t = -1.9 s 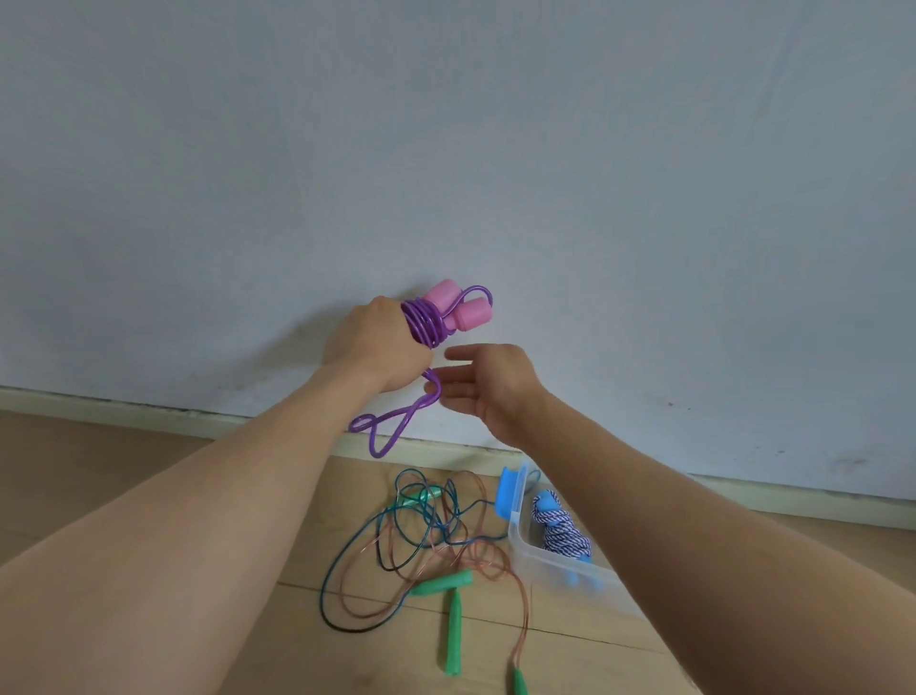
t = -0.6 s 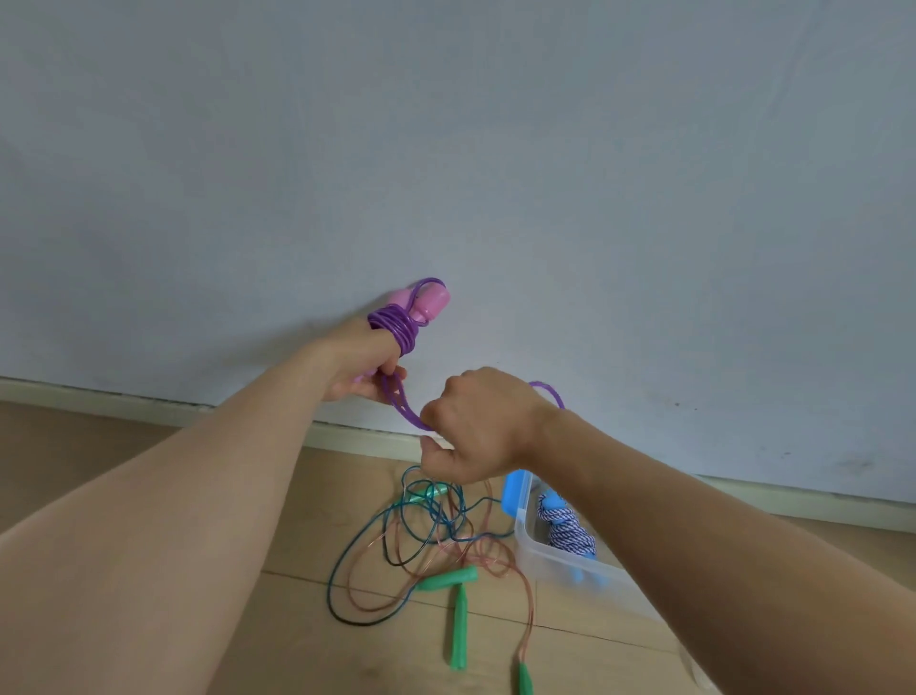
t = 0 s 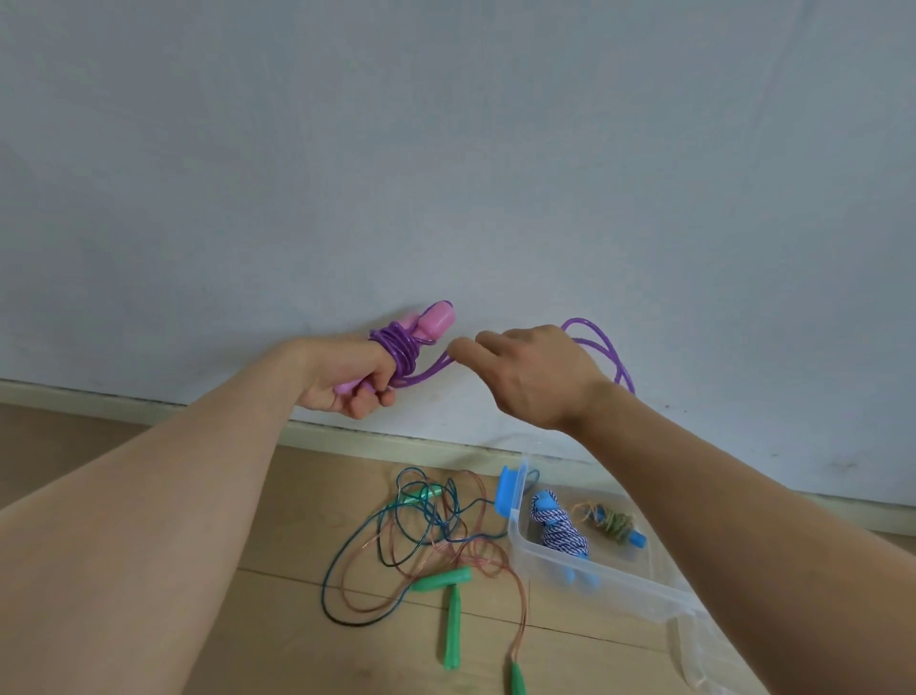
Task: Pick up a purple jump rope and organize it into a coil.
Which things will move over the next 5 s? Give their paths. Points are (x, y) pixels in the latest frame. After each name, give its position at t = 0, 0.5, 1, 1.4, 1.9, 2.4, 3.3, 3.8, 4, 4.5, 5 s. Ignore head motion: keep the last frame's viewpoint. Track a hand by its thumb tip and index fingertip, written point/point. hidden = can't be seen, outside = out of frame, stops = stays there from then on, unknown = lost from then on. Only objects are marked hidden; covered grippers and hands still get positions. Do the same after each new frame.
purple jump rope with pink handles: (398, 348) (400, 335) (443, 383) (469, 322) (446, 360) (444, 380) (471, 339) (463, 400) (465, 399) (449, 367) (428, 369)
left hand: (374, 386)/(387, 377) (381, 370)/(396, 363) (407, 374)/(416, 382) (463, 345)/(460, 351) (390, 375)/(404, 354) (400, 369)/(415, 371) (483, 331)/(479, 344) (504, 410)/(468, 415) (494, 428)/(493, 398) (477, 324)/(472, 360) (464, 340)/(456, 358)
right hand: (501, 363)/(471, 351) (457, 397)/(478, 412) (468, 342)/(474, 334) (506, 382)/(483, 374) (484, 403)/(481, 405) (500, 359)/(474, 357) (512, 338)/(504, 339) (521, 341)/(507, 333) (503, 341)/(497, 335) (504, 340)/(498, 346) (468, 328)/(469, 331)

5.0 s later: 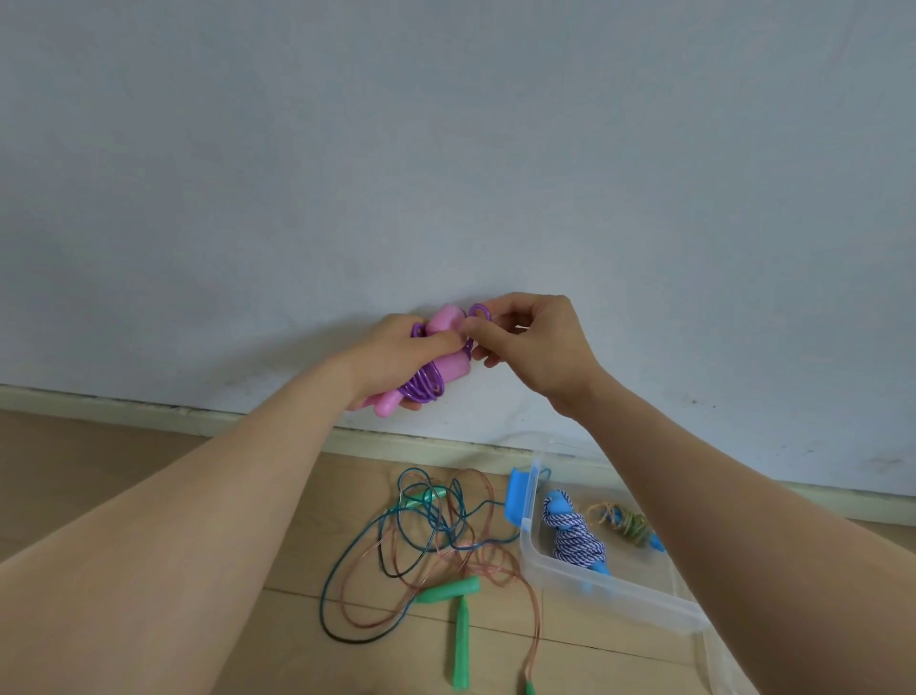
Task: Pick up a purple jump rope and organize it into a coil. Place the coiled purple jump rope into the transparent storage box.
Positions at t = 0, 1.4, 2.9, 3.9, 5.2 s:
purple jump rope with pink handles: (428, 370) (441, 377) (422, 401) (600, 490) (630, 563)
pink jump rope with green handles: (465, 588) (465, 588) (465, 588) (465, 588) (450, 606)
left hand: (468, 336)/(459, 355) (501, 349)/(505, 354) (491, 338)/(479, 378) (558, 436)/(551, 447) (392, 452)/(402, 465)
right hand: (472, 323)/(474, 325) (490, 315)/(482, 320) (489, 300)/(502, 315) (590, 467)/(565, 429) (468, 619)/(453, 587)

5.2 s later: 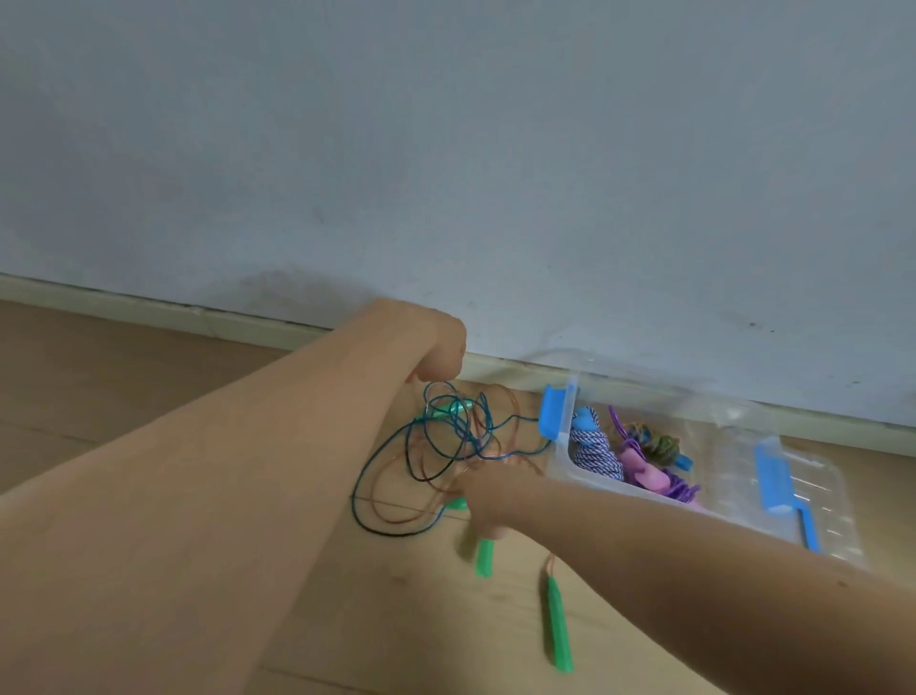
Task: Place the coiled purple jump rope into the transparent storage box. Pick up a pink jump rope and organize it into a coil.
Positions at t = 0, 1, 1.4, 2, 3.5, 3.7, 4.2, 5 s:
pink jump rope with green handles: (479, 509) (497, 317) (524, 271) (543, 242) (611, 216) (587, 264) (608, 296) (557, 275)
left hand: (432, 359)/(438, 375) (496, 336)/(499, 328) (509, 220)/(504, 227) (588, 171)/(555, 186) (470, 166)/(484, 191) (400, 130)/(423, 142) (450, 241)/(447, 218) (477, 223)/(463, 226)
right hand: (497, 521)/(480, 492) (597, 173)/(586, 228) (611, 214)/(588, 256) (604, 174)/(605, 228) (625, 177)/(615, 211) (567, 277)/(602, 313) (566, 216)/(554, 267) (552, 224)/(534, 279)

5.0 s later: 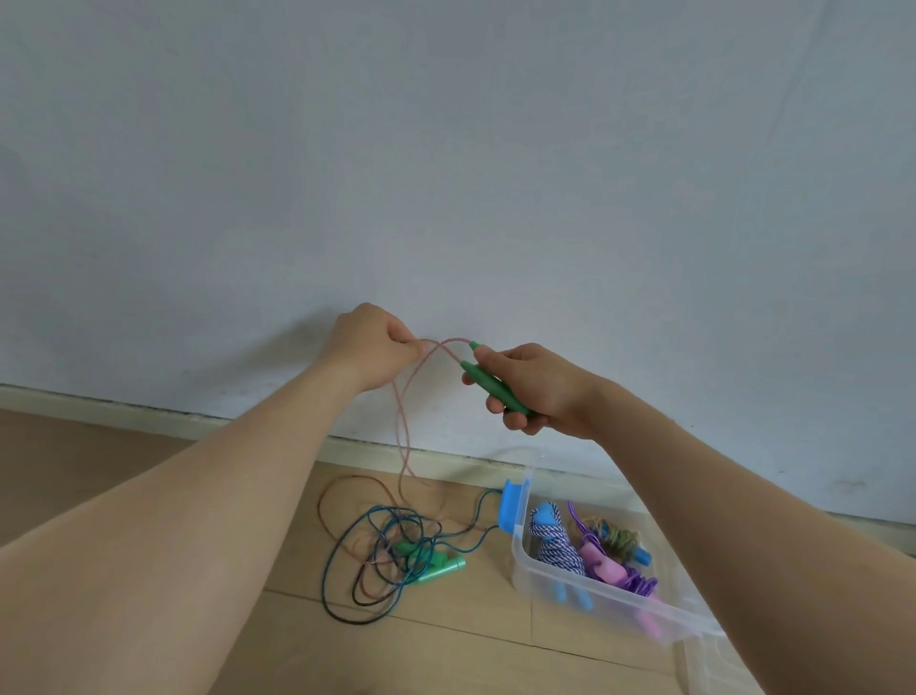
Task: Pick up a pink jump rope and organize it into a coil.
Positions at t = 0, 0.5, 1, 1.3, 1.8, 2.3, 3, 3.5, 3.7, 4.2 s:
pink jump rope with green handles: (487, 384) (467, 342) (425, 341) (426, 385) (424, 391) (434, 394) (475, 378) (480, 351) (472, 344) (484, 394)
left hand: (427, 345)/(417, 347) (475, 366)/(472, 371) (453, 341)/(440, 343) (431, 364)/(436, 379) (448, 408)/(447, 409) (414, 411)/(433, 407) (465, 405)/(480, 402) (474, 353)/(484, 351) (462, 360)/(481, 347) (468, 409)/(485, 412)
right hand: (479, 347)/(472, 387) (512, 326)/(500, 338) (472, 372)/(468, 401) (477, 361)/(473, 385) (478, 363)/(478, 396) (438, 426)/(463, 442) (493, 353)/(509, 391) (498, 347)/(499, 386) (488, 374)/(490, 407) (522, 352)/(510, 369)

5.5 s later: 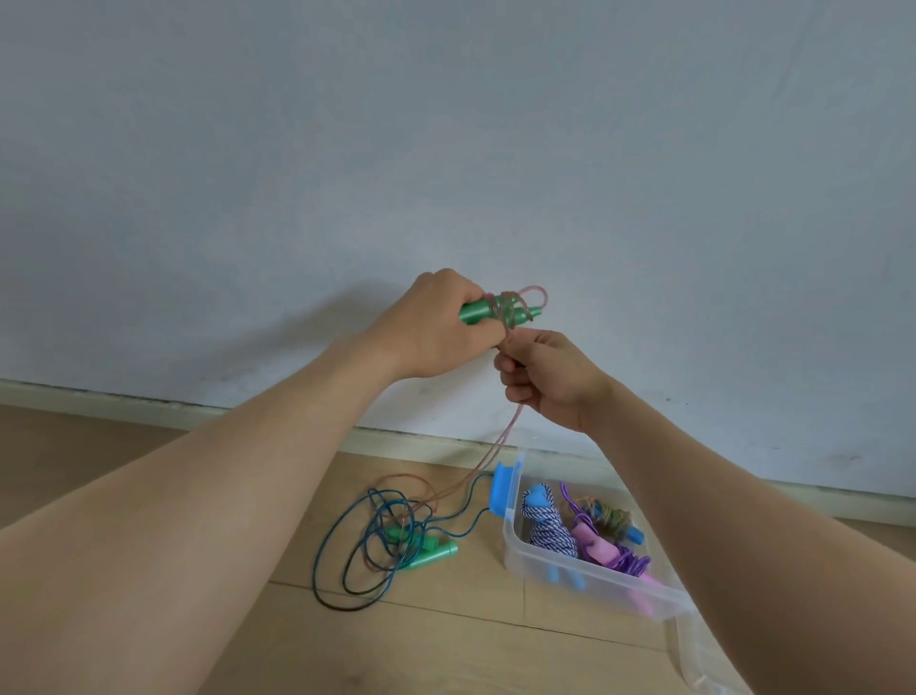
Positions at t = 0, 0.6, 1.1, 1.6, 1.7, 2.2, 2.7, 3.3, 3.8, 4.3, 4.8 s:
pink jump rope with green handles: (497, 310) (457, 363) (498, 315) (467, 360) (482, 356) (511, 287) (489, 270) (477, 354) (419, 228) (419, 228) (420, 335)
blue jump rope with green handles: (391, 543) (391, 543) (391, 543) (391, 543) (391, 543) (454, 543) (480, 564) (522, 571) (519, 538) (482, 520) (472, 481)
left hand: (495, 327)/(457, 338) (437, 376)/(439, 362) (484, 335)/(470, 339) (452, 359)/(459, 354) (470, 362)/(476, 355) (501, 305)/(490, 309) (450, 279)/(460, 288) (456, 354)/(473, 354) (413, 249)/(424, 243) (411, 250)/(393, 246) (402, 350)/(386, 343)
right hand: (497, 341)/(492, 355) (502, 317)/(500, 339) (510, 336)/(508, 367) (484, 299)/(485, 326) (493, 287)/(497, 322) (523, 312)/(514, 324) (493, 300)/(504, 329) (504, 303)/(500, 316) (475, 343)/(465, 369) (507, 429)/(490, 433) (502, 379)/(487, 392)

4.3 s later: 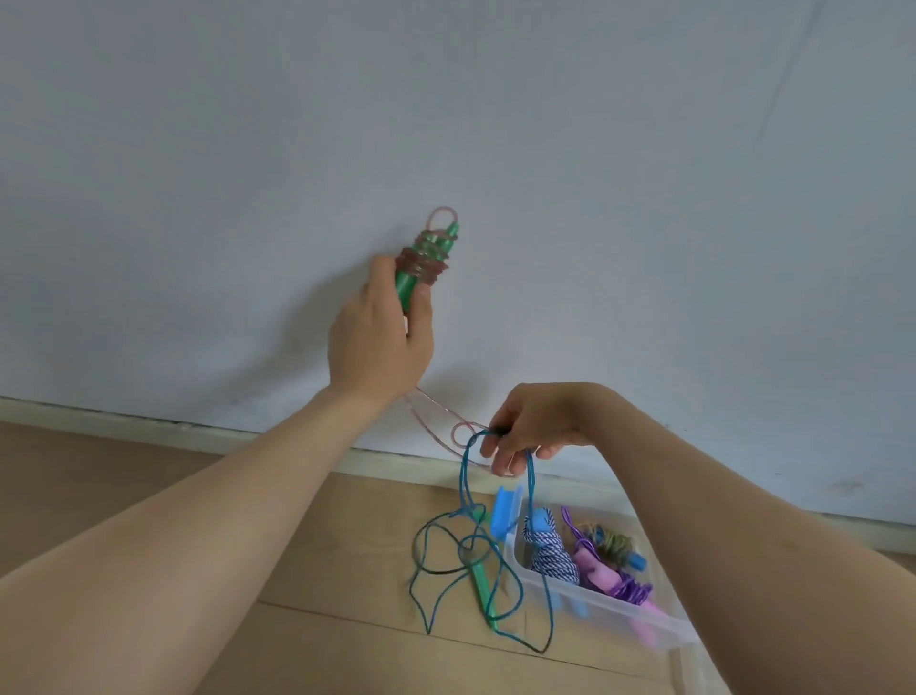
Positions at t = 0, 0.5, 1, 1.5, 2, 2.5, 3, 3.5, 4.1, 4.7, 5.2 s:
pink jump rope with green handles: (422, 264) (423, 363) (417, 340) (398, 298) (357, 291) (409, 281) (429, 294) (418, 314) (417, 353) (437, 423) (443, 364)
blue jump rope with green handles: (481, 547) (471, 509) (469, 507) (455, 510) (460, 490) (402, 499) (433, 514) (470, 548) (481, 549) (463, 528) (477, 542)
left hand: (415, 285)/(397, 280) (406, 377)/(390, 370) (397, 358)/(378, 341) (385, 322)/(357, 314) (352, 310)/(319, 307) (404, 299)/(379, 300) (429, 305)/(421, 311) (431, 330)/(435, 324) (429, 386)/(426, 369) (417, 430)/(425, 412) (417, 382)/(414, 363)
right hand: (507, 455)/(490, 459) (502, 406)/(488, 418) (490, 417)/(478, 417) (495, 427)/(501, 444) (575, 424)/(564, 428) (498, 461)/(514, 449) (426, 354)/(431, 376) (499, 451)/(475, 465) (501, 443)/(515, 477) (478, 356)/(477, 375) (447, 419)/(440, 447)

